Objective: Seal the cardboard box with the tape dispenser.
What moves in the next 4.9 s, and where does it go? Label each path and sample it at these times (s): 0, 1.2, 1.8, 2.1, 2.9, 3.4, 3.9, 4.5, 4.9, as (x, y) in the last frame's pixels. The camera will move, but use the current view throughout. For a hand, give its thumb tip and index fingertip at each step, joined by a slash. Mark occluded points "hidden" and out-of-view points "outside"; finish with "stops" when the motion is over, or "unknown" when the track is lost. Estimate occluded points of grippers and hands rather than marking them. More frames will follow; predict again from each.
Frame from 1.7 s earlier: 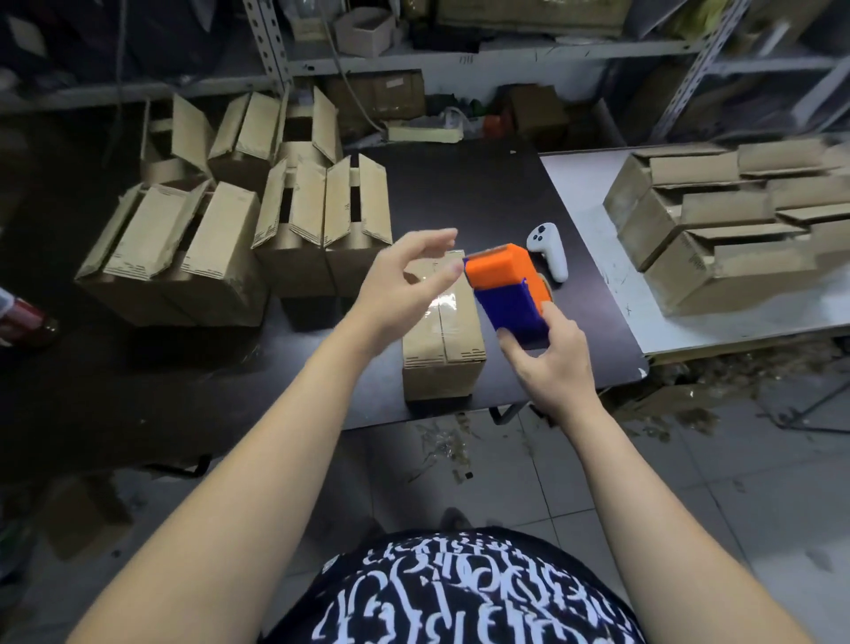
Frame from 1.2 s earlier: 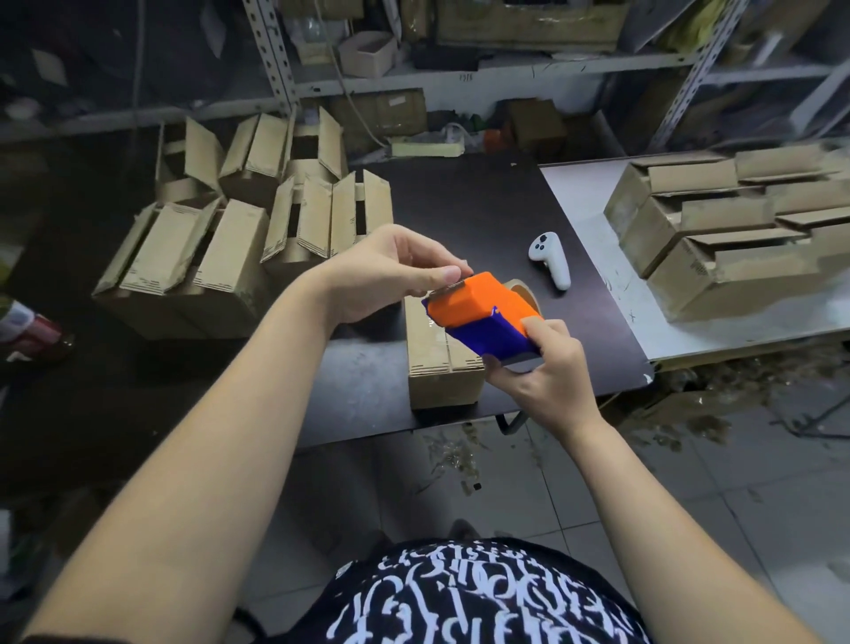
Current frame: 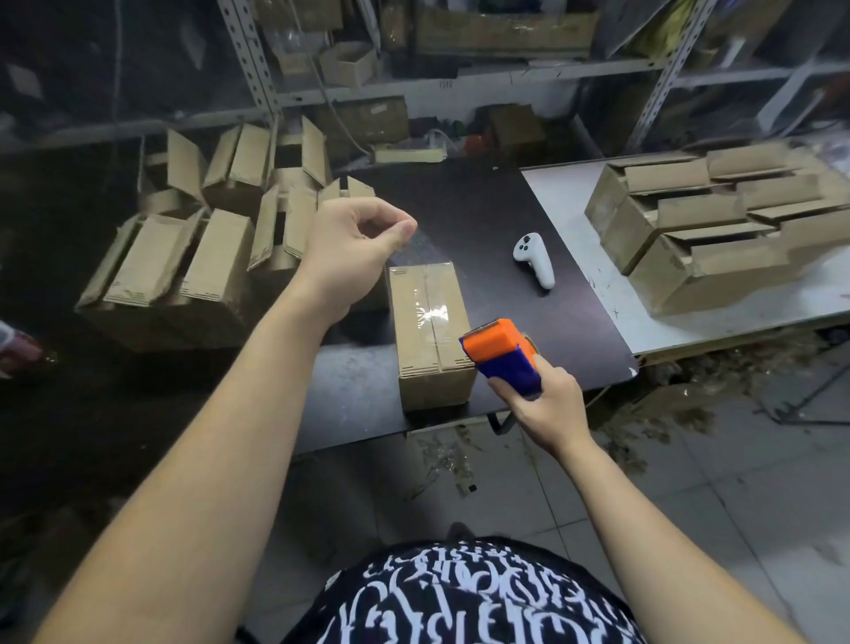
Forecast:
orange and blue tape dispenser: (503, 356) (494, 337) stops
strip of clear tape: (436, 266) (436, 334) (434, 354) (441, 370) stops
left hand: (410, 223)/(415, 225) (435, 316)/(441, 313) (397, 330)/(402, 325) (392, 346)/(393, 345) (391, 355)/(393, 354) (395, 362)/(397, 365) (387, 377)/(387, 353) (403, 379)/(405, 373) (403, 380)/(407, 377)
right hand: (490, 382)/(511, 380) (499, 347)/(501, 312) (464, 366)/(471, 373) (491, 356)/(487, 370) (487, 347)/(494, 372) (476, 361)/(479, 377) (480, 369)/(483, 363) (472, 375)/(471, 364) (475, 373)/(474, 361)

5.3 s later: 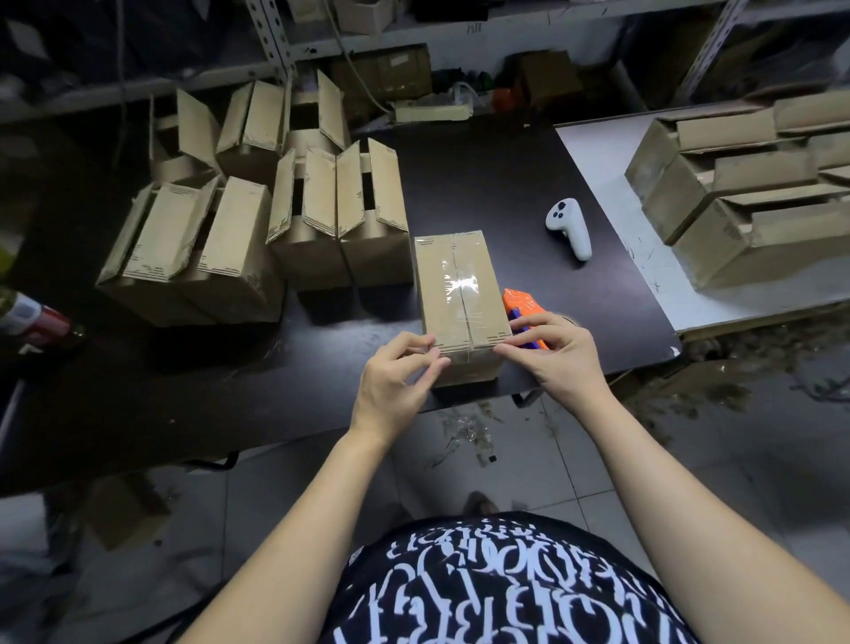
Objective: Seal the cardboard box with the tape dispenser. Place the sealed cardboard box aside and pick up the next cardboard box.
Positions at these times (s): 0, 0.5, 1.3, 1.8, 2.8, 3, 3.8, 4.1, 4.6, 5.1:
small cardboard box: (461, 304) (462, 305) (473, 264) (500, 176) (516, 134) (518, 126) (515, 141) stops
small cardboard box: (375, 210) (375, 210) (375, 210) (375, 210) (375, 210) (375, 210) (380, 203) (398, 210) (435, 288) (430, 338)
left hand: (439, 358)/(436, 357) (428, 362)/(428, 347) (437, 294)/(430, 280) (463, 199)/(457, 190) (504, 134)/(489, 130) (449, 119)/(453, 103) (365, 145)/(374, 120) (374, 146)/(374, 119) (388, 258)/(373, 223) (371, 322)/(368, 306)
right hand: (499, 350)/(507, 342) (511, 354)/(508, 324) (511, 297)/(506, 288) (536, 203)/(532, 197) (546, 127)/(552, 124) (511, 141)/(521, 126) (393, 245)/(408, 215) (443, 251)/(462, 218) (513, 297)/(514, 259) (486, 320)/(475, 299)

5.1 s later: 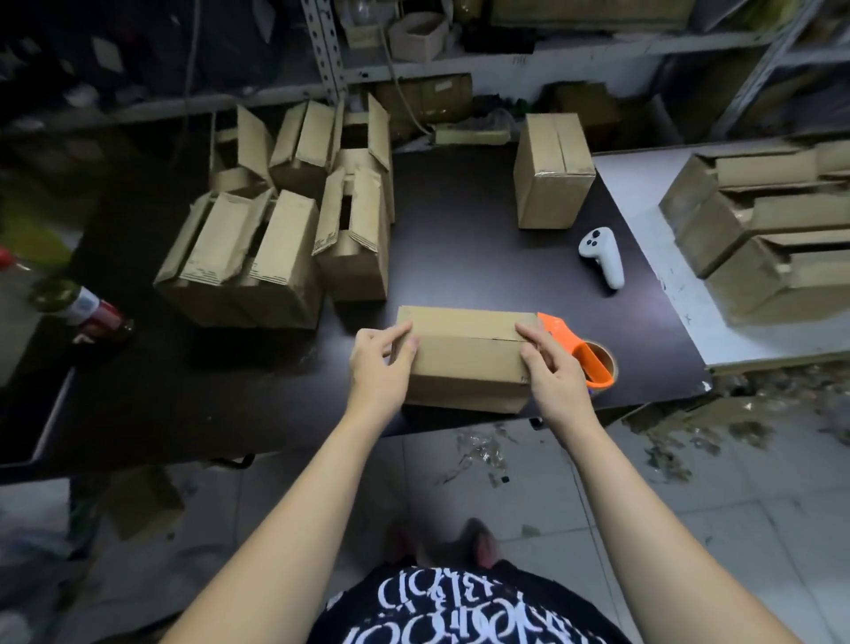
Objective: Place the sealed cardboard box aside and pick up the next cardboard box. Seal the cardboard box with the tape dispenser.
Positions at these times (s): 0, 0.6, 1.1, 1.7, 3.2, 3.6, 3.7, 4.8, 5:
orange and blue tape dispenser: (579, 355) (579, 355) (570, 352) (576, 265) (538, 291) (527, 285) (529, 289) (508, 306) (507, 307)
left hand: (412, 337)/(408, 321) (417, 340)/(411, 322) (418, 331)/(411, 315) (424, 327)/(413, 304) (382, 191)/(390, 193) (392, 298)/(368, 250) (407, 337)/(383, 260) (369, 316)/(373, 318) (372, 320)/(373, 321)
right hand: (524, 343)/(514, 322) (521, 347)/(516, 319) (551, 373)/(569, 374) (551, 291)/(582, 287) (550, 329)/(556, 276) (528, 314)/(549, 251) (526, 318)/(545, 256) (498, 306)/(512, 286) (497, 307)/(509, 285)

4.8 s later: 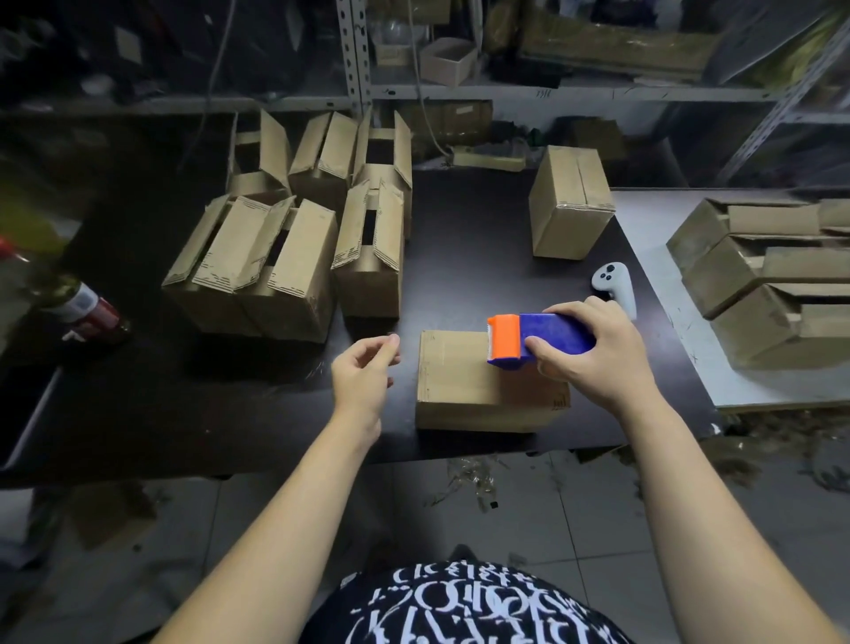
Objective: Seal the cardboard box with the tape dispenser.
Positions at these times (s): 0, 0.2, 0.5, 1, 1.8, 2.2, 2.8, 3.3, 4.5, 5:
orange and blue tape dispenser: (537, 339) (535, 339) (533, 342) (534, 337) (549, 346) (611, 366) (624, 364) (643, 385) (614, 414) (624, 388)
small cardboard box: (487, 381) (487, 381) (487, 381) (487, 381) (489, 375) (491, 373) (504, 369) (511, 368) (517, 366) (500, 344)
left hand: (393, 338)/(396, 340) (394, 342)/(396, 344) (404, 362)/(406, 364) (402, 378)/(382, 342) (460, 364)/(457, 326) (459, 364)/(458, 322) (491, 330)/(472, 316) (487, 324)/(479, 308) (490, 326)/(482, 309) (469, 329)/(440, 309)
right hand: (532, 340)/(544, 319) (530, 341)/(541, 318) (526, 342)/(538, 317) (532, 333)/(538, 304) (548, 351)/(549, 323) (614, 372)/(612, 348) (624, 376)/(626, 349) (644, 396)/(648, 370) (612, 412)/(653, 436) (627, 375)/(663, 410)

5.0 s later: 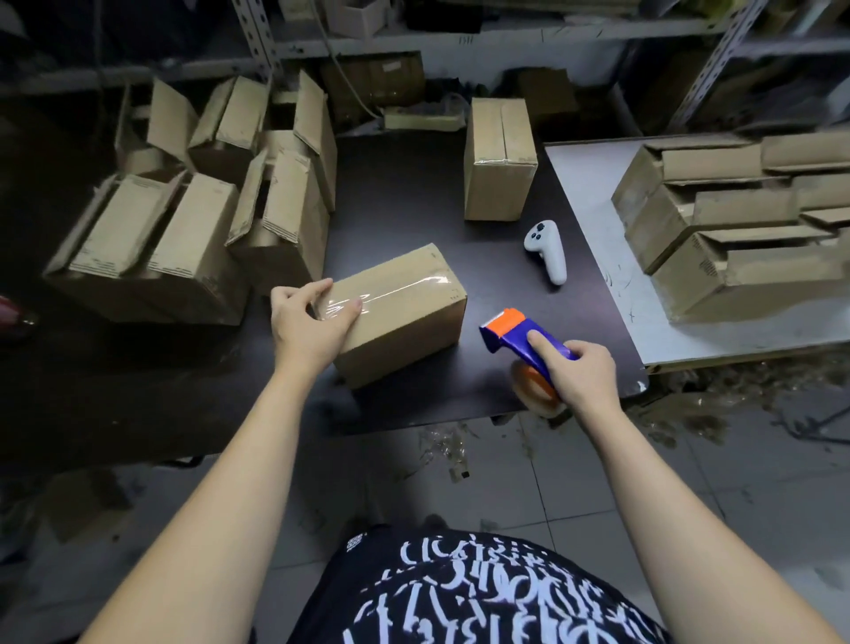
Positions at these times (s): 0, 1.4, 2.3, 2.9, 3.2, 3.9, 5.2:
orange and blue tape dispenser: (527, 351) (446, 317) (432, 321) (473, 353) (482, 338) (476, 336) (452, 332)
strip of clear tape: hidden hidden hidden (370, 224) (408, 257) (378, 308) (404, 361)
left hand: (359, 299)/(333, 281) (372, 254)/(389, 242) (383, 249)/(389, 252) (336, 186)/(341, 188) (378, 220)/(382, 226) (376, 285)/(376, 270) (351, 325)/(351, 339)
right hand: (531, 337)/(565, 370) (429, 349)/(483, 357) (417, 351)/(460, 360) (455, 375)/(487, 380) (467, 357)/(491, 377) (475, 362)/(489, 364) (462, 355)/(463, 365)

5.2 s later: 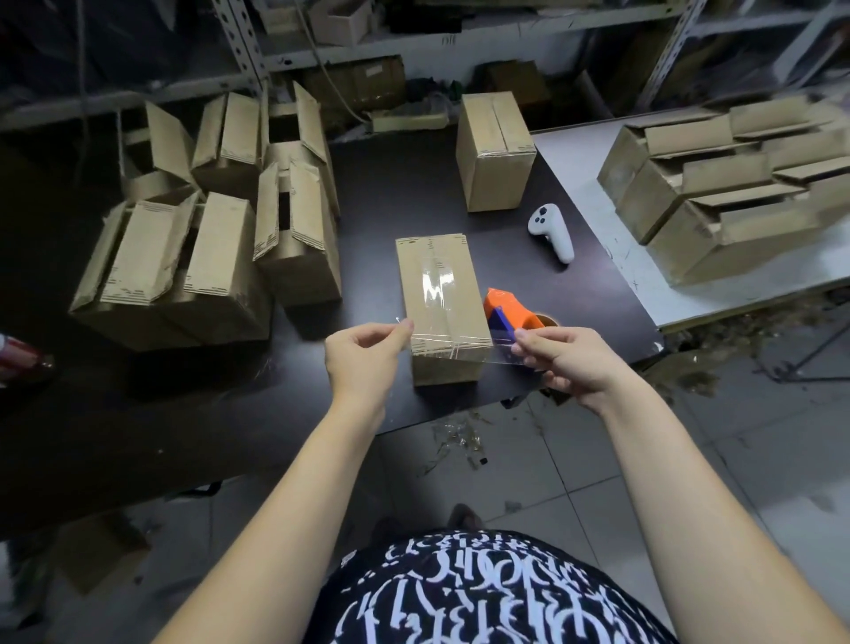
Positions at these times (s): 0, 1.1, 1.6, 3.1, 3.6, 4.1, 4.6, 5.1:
small cardboard box: (442, 307) (442, 307) (442, 307) (442, 307) (439, 302) (438, 300) (432, 301) (411, 318)
left hand: (407, 319)/(408, 333) (403, 345)/(406, 355) (403, 364)/(406, 338) (423, 357)/(418, 357) (440, 352)/(414, 352) (443, 350)/(425, 346) (391, 274)/(371, 249) (371, 286)/(339, 274)
right hand: (513, 334)/(513, 344) (488, 333)/(492, 338) (492, 351)/(500, 341) (476, 352)/(483, 341) (466, 351)/(491, 347) (473, 349)/(490, 338) (489, 336)/(502, 340) (454, 338)/(478, 302)

